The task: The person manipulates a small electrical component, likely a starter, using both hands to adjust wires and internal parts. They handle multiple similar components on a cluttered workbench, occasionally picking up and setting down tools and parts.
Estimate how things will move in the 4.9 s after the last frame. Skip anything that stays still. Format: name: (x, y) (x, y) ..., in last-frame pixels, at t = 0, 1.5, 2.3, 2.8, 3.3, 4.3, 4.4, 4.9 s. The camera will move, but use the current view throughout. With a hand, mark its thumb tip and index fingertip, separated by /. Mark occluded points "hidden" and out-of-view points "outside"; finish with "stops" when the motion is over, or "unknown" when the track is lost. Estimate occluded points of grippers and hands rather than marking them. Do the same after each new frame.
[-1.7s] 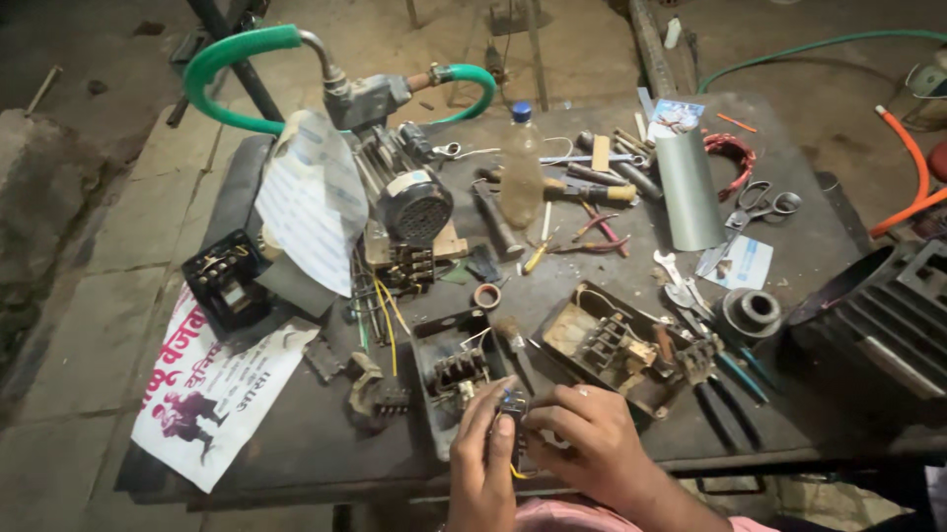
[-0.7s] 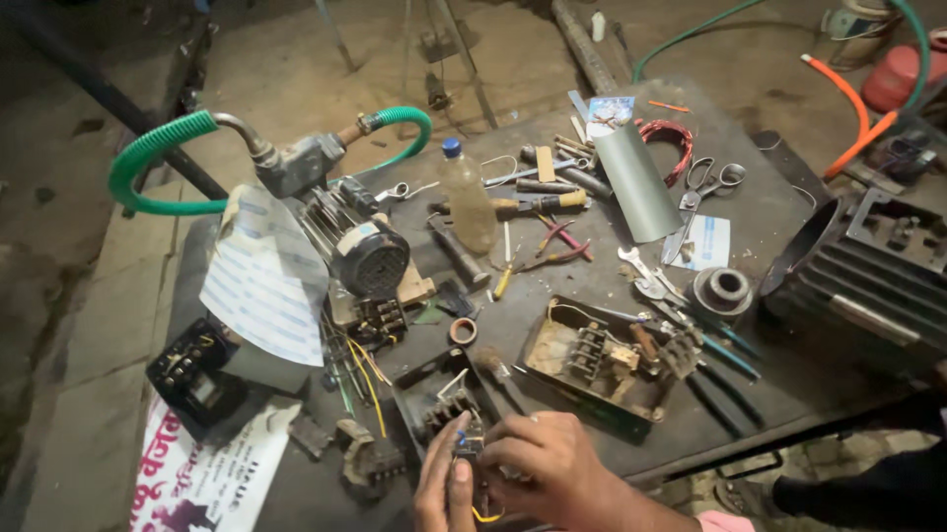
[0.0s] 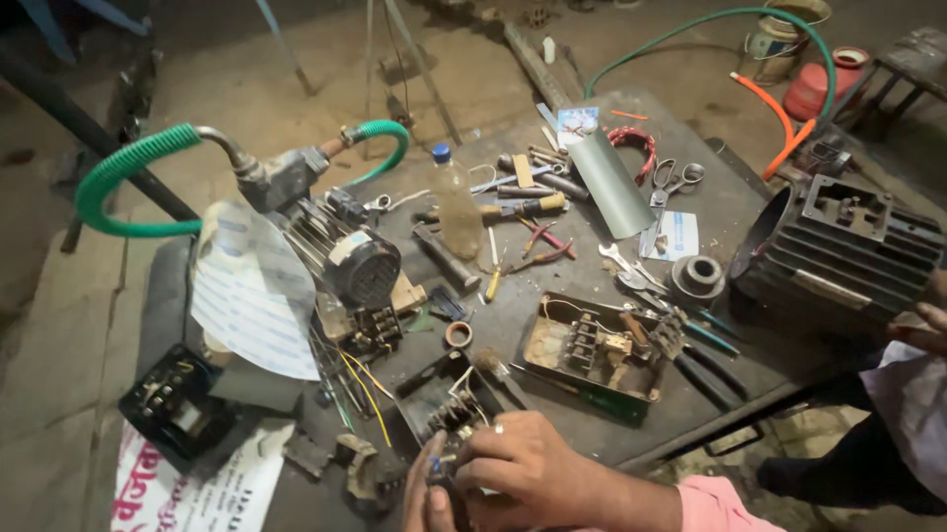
black relay block with yellow wire: (445, 476) (489, 457) (490, 457) (495, 456) (480, 460) (530, 463) (525, 463) (528, 481)
left hand: (430, 492)/(434, 447) (477, 462)/(472, 420) (480, 457)/(477, 418) (488, 455)/(483, 417) (423, 453)/(474, 418) (456, 437)/(546, 417) (454, 441)/(533, 418) (506, 453)/(515, 410)
right hand: (471, 502)/(469, 485) (504, 471)/(508, 448) (509, 455)/(512, 435) (513, 476)/(507, 454) (595, 365)/(605, 359) (625, 370)/(631, 362) (619, 372)/(623, 365) (622, 380)/(622, 364)

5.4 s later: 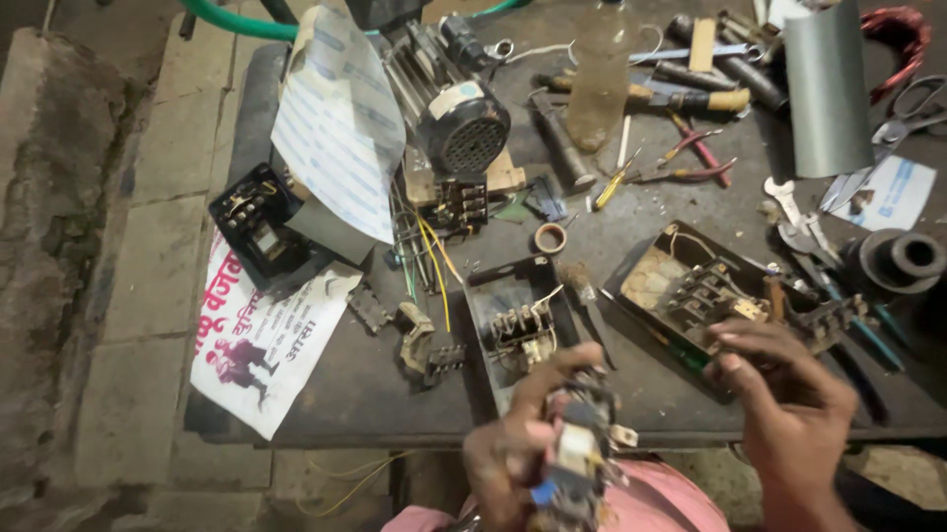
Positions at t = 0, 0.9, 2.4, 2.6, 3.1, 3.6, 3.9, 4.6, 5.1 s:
black relay block with yellow wire: (577, 451) (348, 360) (344, 350) (347, 352) (358, 347) (368, 342) stops
grey contact carrier with metal bracket: (429, 349) (429, 349) (429, 349) (429, 349) (431, 319) (446, 320) (445, 329) (487, 406) (501, 386)
grey metal starter box with white wire: (519, 331) (519, 331) (519, 331) (519, 331) (530, 316) (538, 320) (541, 325) (525, 307) (525, 307)
left hand: (558, 434)/(571, 414) (334, 363)/(337, 352) (380, 346)/(358, 335) (389, 341)/(369, 331) (422, 315)/(405, 286) (433, 295)/(424, 274) (424, 286)/(420, 280) (469, 348)/(470, 347) (479, 410)/(472, 364)
right hand: (730, 362)/(730, 344) (653, 352)/(653, 346) (570, 391)/(564, 376) (560, 408)/(556, 378) (575, 398)/(580, 388) (581, 403)/(581, 389) (580, 409)/(577, 392) (506, 368)/(507, 352) (529, 345)/(528, 354)

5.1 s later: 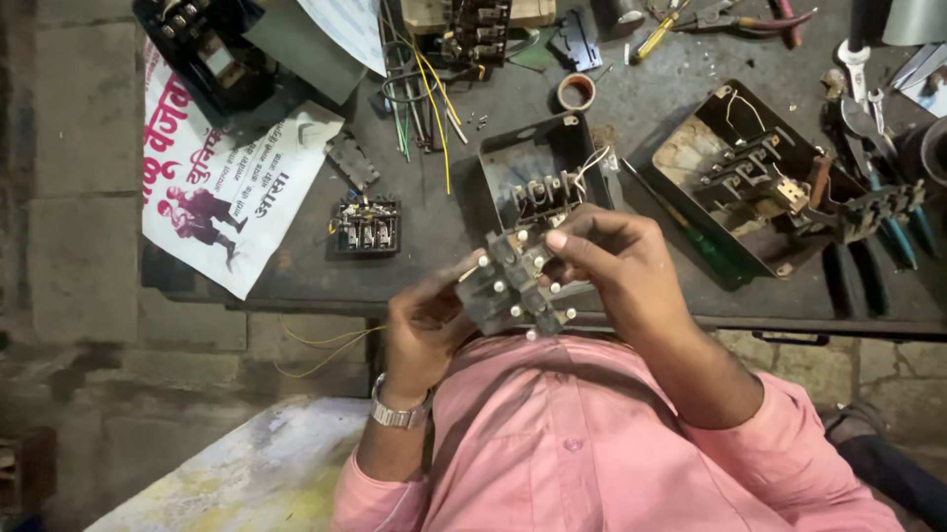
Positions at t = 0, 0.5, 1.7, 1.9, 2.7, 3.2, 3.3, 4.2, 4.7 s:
grey contact carrier with metal bracket: (513, 284) (503, 273) (506, 260) (516, 259) (494, 256) (517, 280) (521, 284) (515, 281) (523, 277)
left hand: (488, 309)/(481, 259) (504, 313)/(488, 267) (518, 291)/(492, 268) (521, 293)/(490, 265) (508, 289)/(480, 263) (473, 297)/(464, 254) (461, 281)/(473, 249) (450, 263)/(468, 253) (454, 272)/(465, 261)
right hand: (554, 238)/(552, 249) (558, 247)/(554, 257) (553, 266)/(549, 252) (549, 266)/(553, 252) (549, 280)/(553, 272) (561, 320)/(561, 302) (549, 346)/(542, 323) (525, 324)/(521, 301) (536, 320)/(536, 315)

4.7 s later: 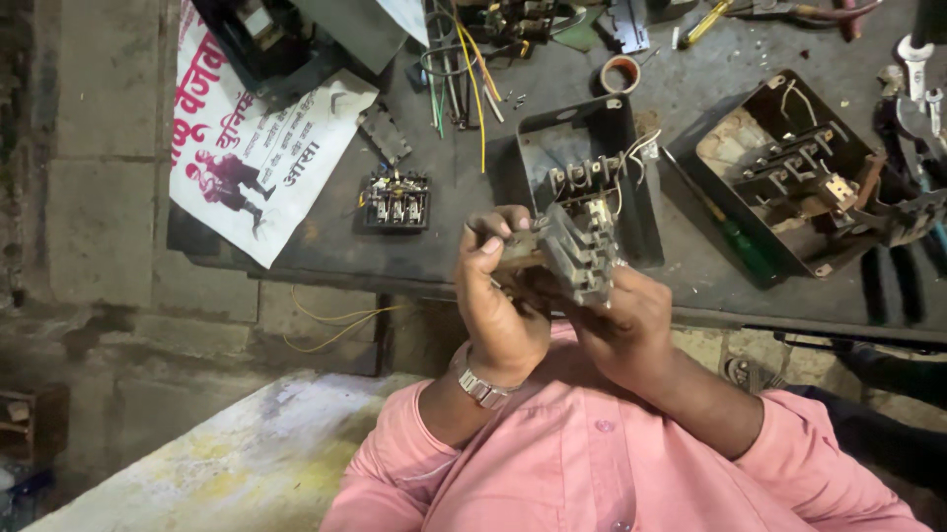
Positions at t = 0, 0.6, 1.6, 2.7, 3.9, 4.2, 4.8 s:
grey contact carrier with metal bracket: (559, 257) (559, 264) (551, 264) (556, 272) (556, 269) (558, 274) (558, 277)
right hand: (566, 302)/(569, 298) (567, 311)/(566, 298) (578, 307)/(577, 289) (588, 316)/(571, 302) (581, 317)/(571, 304) (583, 317)/(573, 304) (586, 325)/(577, 307)

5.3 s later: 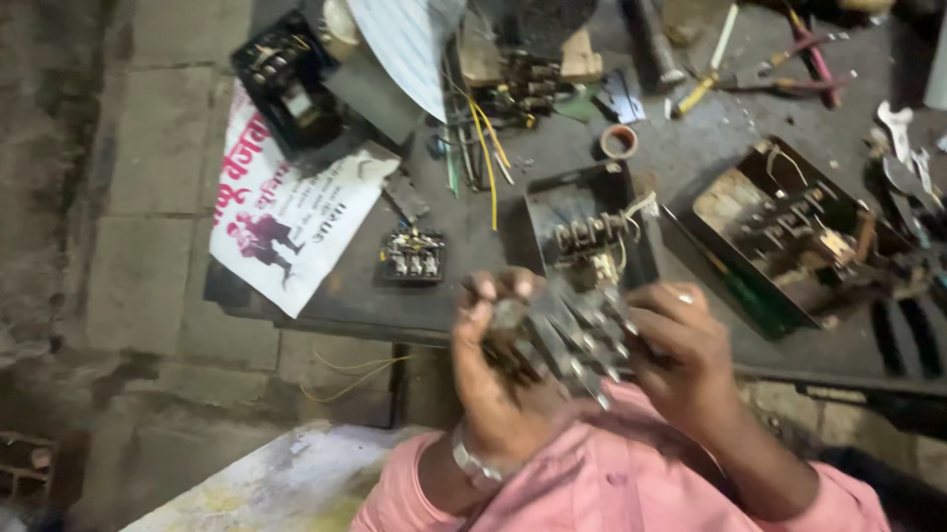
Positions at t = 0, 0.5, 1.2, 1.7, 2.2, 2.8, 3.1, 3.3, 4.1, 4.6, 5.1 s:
grey contact carrier with metal bracket: (562, 343) (586, 346) (456, 210) (451, 194) (468, 194) stops
grey metal starter box with white wire: (592, 233) (592, 233) (592, 233) (599, 246) (592, 260) (558, 300) (597, 281) (617, 278) (600, 295) (611, 294) (603, 297)
left hand: (482, 308)/(490, 297) (507, 311)/(518, 304) (452, 203)/(445, 189) (427, 180)/(441, 160) (543, 325)/(510, 267) (515, 278)/(512, 244) (556, 272)/(554, 238) (572, 299)/(571, 255) (572, 308)/(571, 260) (553, 291)/(556, 254) (543, 283)/(543, 251)
right hand: (633, 347)/(620, 321) (678, 335)/(674, 308) (697, 331)/(692, 310) (615, 344)/(608, 324) (595, 348)/(586, 330) (693, 310)/(686, 282) (691, 335)/(681, 306) (669, 319)/(662, 299) (624, 261)/(613, 228) (640, 334)/(648, 280) (671, 371)/(645, 334)

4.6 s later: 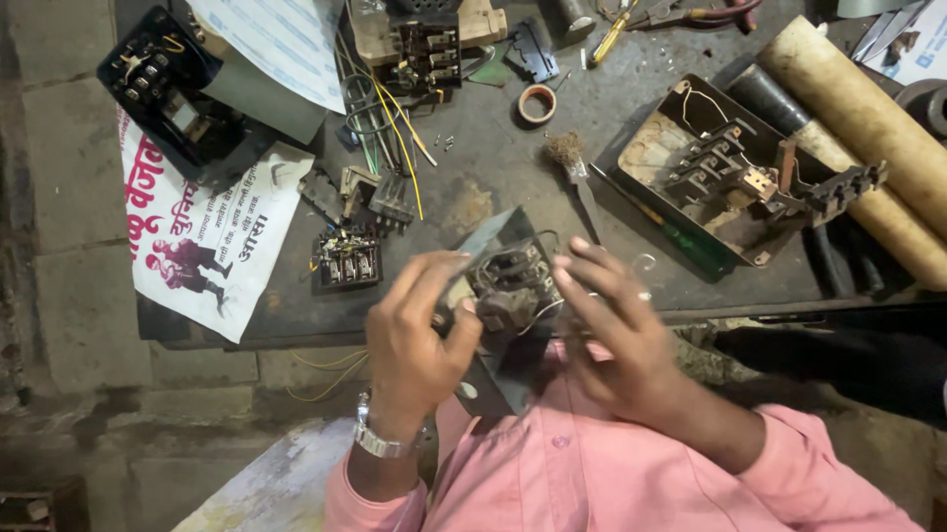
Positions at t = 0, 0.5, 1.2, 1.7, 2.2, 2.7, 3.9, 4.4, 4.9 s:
grey metal starter box with white wire: (503, 307) (499, 307) (493, 305) (492, 284) (504, 280) (505, 279) (501, 260) (518, 232) (505, 250)
left hand: (464, 298)/(462, 256) (452, 290)/(449, 255) (446, 277)/(428, 263) (454, 282)/(410, 227) (466, 275)/(423, 216) (463, 289)/(438, 224) (463, 264)/(435, 207) (546, 242)/(539, 205) (560, 282)/(546, 261)
right hand: (564, 322)/(557, 271) (609, 346)/(580, 312) (596, 292)/(578, 270) (620, 287)/(603, 257) (603, 293)/(597, 283) (622, 264)/(618, 249) (631, 250)/(631, 226) (609, 268)/(607, 244) (586, 285)/(573, 265)

